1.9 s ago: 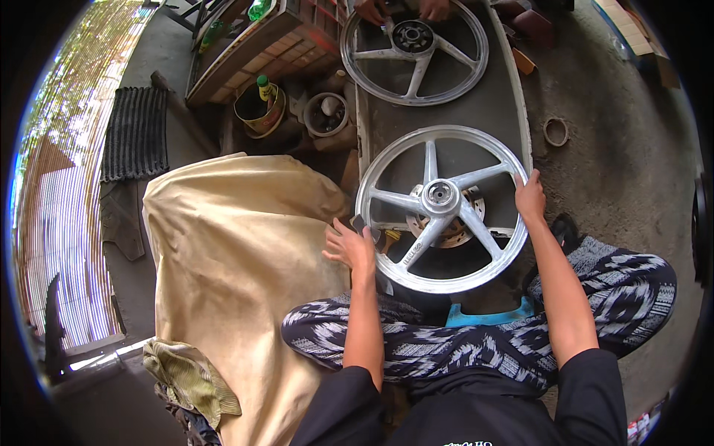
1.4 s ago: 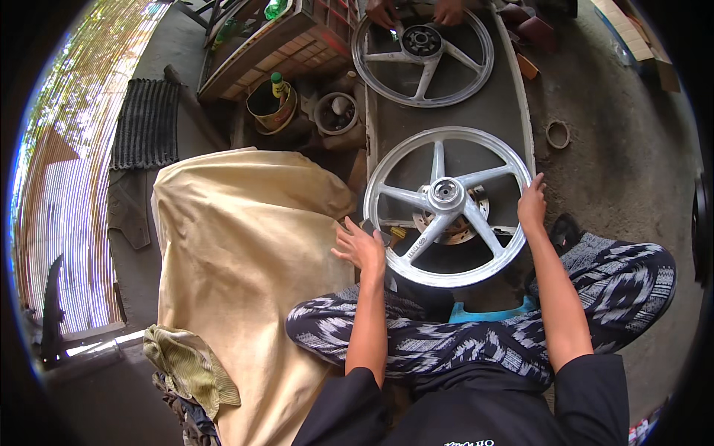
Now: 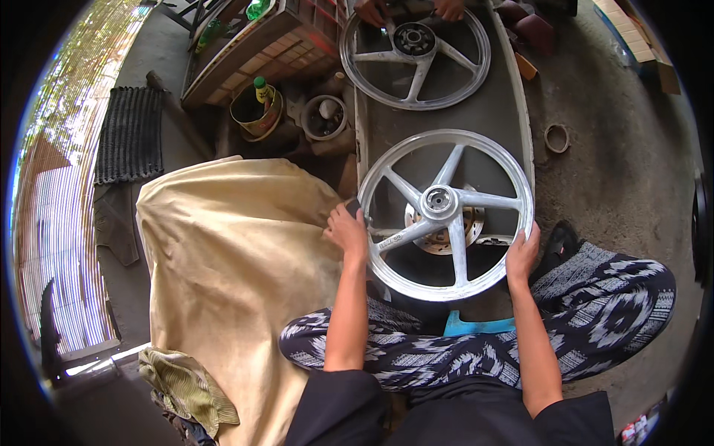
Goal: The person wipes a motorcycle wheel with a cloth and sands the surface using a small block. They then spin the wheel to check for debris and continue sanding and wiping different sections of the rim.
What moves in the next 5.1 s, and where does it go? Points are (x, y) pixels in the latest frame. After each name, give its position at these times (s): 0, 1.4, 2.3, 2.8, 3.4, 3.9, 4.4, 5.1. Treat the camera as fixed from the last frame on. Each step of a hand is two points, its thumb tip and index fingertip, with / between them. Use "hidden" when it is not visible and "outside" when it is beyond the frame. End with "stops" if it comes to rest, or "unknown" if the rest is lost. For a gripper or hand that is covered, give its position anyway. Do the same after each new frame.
small dark sanding block: (354, 207) (350, 219) (356, 225) (360, 217) (357, 213) (357, 210) (358, 212) (335, 223)
left hand: (359, 211)/(342, 206) (359, 227)/(334, 216) (359, 231)/(347, 216) (362, 223)/(351, 213) (360, 219)/(349, 211) (360, 215)/(348, 207) (361, 217)/(351, 210) (340, 223)/(329, 222)
right hand: (522, 231)/(530, 220) (510, 252)/(524, 242) (522, 207)/(533, 191) stops

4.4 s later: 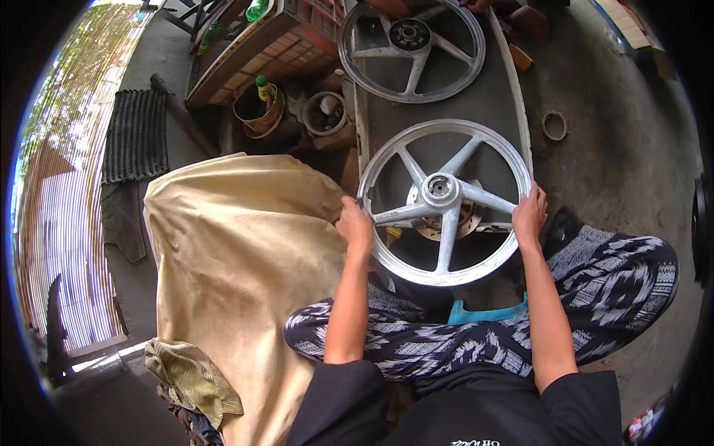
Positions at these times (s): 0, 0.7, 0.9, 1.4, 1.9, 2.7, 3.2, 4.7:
small dark sanding block: (360, 203) (338, 215) (352, 219) (362, 208) (361, 202) (363, 210) (368, 199) (371, 196)
left hand: (363, 208)/(353, 202) (343, 215)/(332, 214) (355, 222)/(346, 221) (365, 213)/(353, 208) (366, 206)/(352, 201) (365, 216)/(352, 212) (369, 208)/(359, 203) (364, 199)/(364, 199)

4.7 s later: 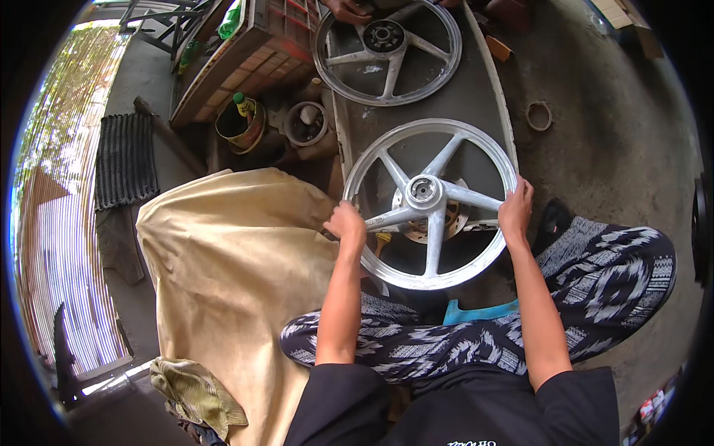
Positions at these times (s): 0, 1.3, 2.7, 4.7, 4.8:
white five-spoke motorcycle wheel: (425, 196) (421, 195) (426, 195) (439, 188) (443, 187)
small dark sanding block: (354, 204) (328, 214) (351, 228) (380, 190) (382, 189)
left hand: (347, 207)/(347, 208) (335, 211)/(325, 214) (356, 231)/(342, 230) (379, 189)/(382, 180) (381, 187)/(384, 179)
right hand: (509, 192)/(517, 175) (509, 193)/(516, 176) (500, 215)/(505, 219) (453, 168)/(464, 164) (456, 165)/(468, 164)

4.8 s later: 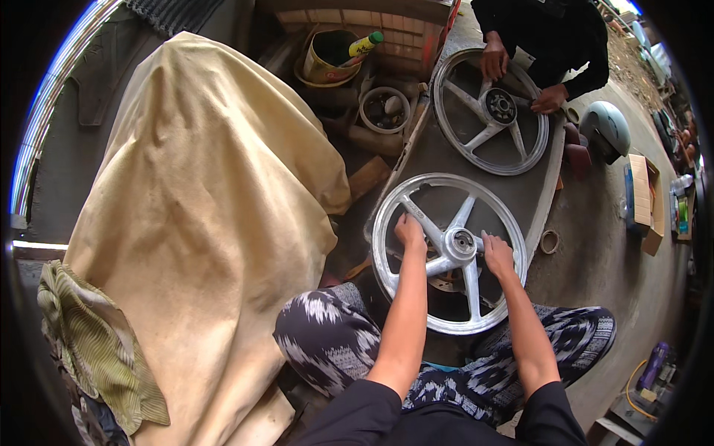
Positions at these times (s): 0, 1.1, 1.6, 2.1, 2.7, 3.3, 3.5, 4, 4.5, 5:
left hand: (407, 213)/(410, 207) (425, 218)/(410, 208) (430, 214)/(416, 207) (436, 220)/(416, 212) (423, 216)/(409, 210) (414, 204)/(401, 204) (416, 213)/(408, 211) (422, 217)/(408, 214) (437, 221)/(417, 218) (442, 245)/(428, 235)

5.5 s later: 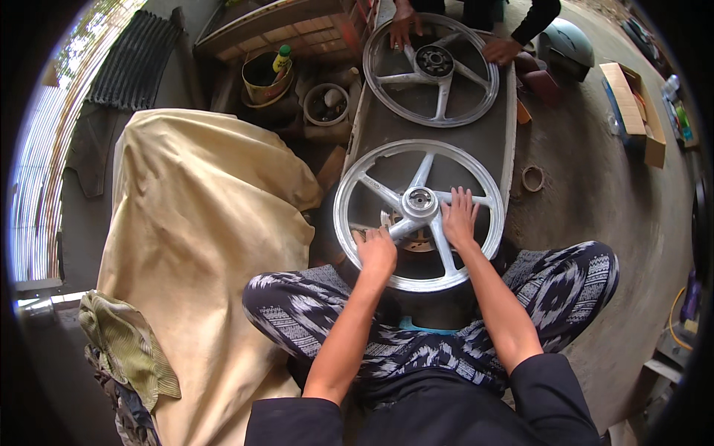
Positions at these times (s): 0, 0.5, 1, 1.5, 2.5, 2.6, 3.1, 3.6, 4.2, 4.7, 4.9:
small dark sanding block: hidden hidden hidden (346, 243) (346, 236) (349, 239) (339, 223) (339, 221) (343, 235) (343, 230) (357, 243)
left hand: (384, 243)/(382, 228) (378, 248)/(372, 229) (361, 256)/(348, 236) (366, 251)/(346, 236) (346, 240)/(341, 241) (349, 240)/(344, 242) (337, 227)/(334, 232) (341, 229)/(337, 232) (346, 235)/(346, 238) (344, 233)/(343, 238) (352, 240)/(351, 245)
right hand: (443, 205)/(454, 191) (429, 236)/(446, 212) (431, 236)/(446, 212) (433, 237)/(447, 213) (436, 236)/(449, 214) (438, 235)/(451, 213) (435, 235)/(446, 212) (436, 233)/(448, 210) (439, 234)/(451, 211) (424, 234)/(446, 216) (420, 237)/(444, 224)

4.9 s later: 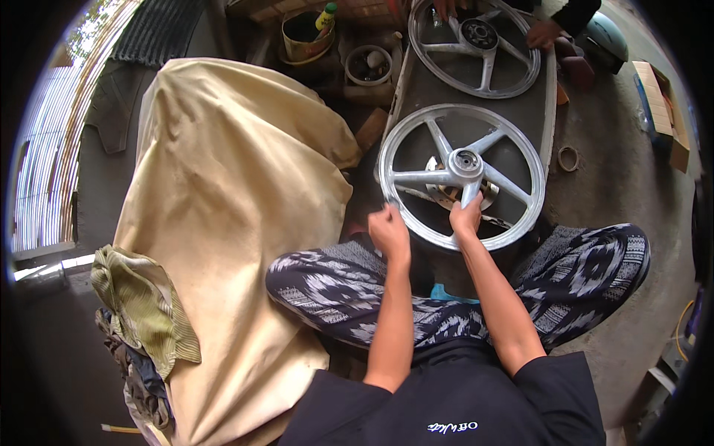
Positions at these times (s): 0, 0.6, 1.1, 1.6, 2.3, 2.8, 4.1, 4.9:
white five-spoke motorcycle wheel: (464, 168) (455, 164) (453, 163) (454, 163) (460, 165) (454, 161) stops
small dark sanding block: (392, 204) (377, 195) (373, 187) (372, 181) (383, 193) (371, 177) (387, 191) (386, 194)
left hand: (387, 201)/(384, 206) (381, 196)/(378, 200) (374, 191)/(371, 196) (374, 186)/(372, 191) (382, 193)/(380, 197) (373, 181)/(370, 185) (388, 192)/(387, 196) (390, 195)/(388, 201)
right hand: (453, 203)/(477, 191) (449, 199)/(470, 188) (441, 196)/(461, 189) (441, 194)/(460, 190) (447, 194)/(466, 192) (441, 190)/(461, 188) (448, 220)/(462, 225) (467, 199)/(470, 216)

